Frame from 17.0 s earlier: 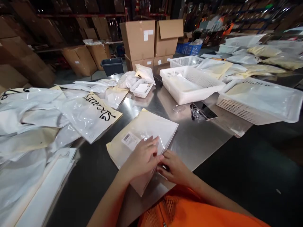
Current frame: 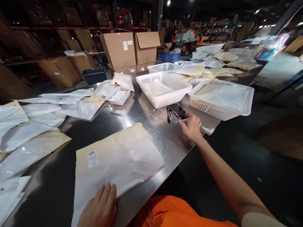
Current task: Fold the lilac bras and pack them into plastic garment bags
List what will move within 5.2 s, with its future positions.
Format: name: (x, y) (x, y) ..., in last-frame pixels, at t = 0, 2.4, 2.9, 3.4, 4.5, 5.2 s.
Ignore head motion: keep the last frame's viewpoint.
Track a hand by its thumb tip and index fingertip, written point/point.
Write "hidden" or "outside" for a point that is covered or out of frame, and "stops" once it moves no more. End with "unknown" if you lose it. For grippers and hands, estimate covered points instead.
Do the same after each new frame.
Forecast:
white and cream plastic garment bag: (116, 165) (125, 174) (119, 179) stops
lilac bra: hidden hidden (108, 178) (120, 177) (124, 160) (127, 161)
left hand: (106, 199)/(114, 187) (131, 155)/(129, 140) (55, 142)/(66, 136) unknown

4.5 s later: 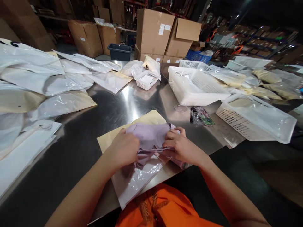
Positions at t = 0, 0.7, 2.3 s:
left hand: (138, 153)/(133, 154) (120, 146)/(119, 151) (125, 124)/(115, 129)
right hand: (164, 149)/(165, 149) (189, 155)/(185, 155) (178, 127)/(179, 131)

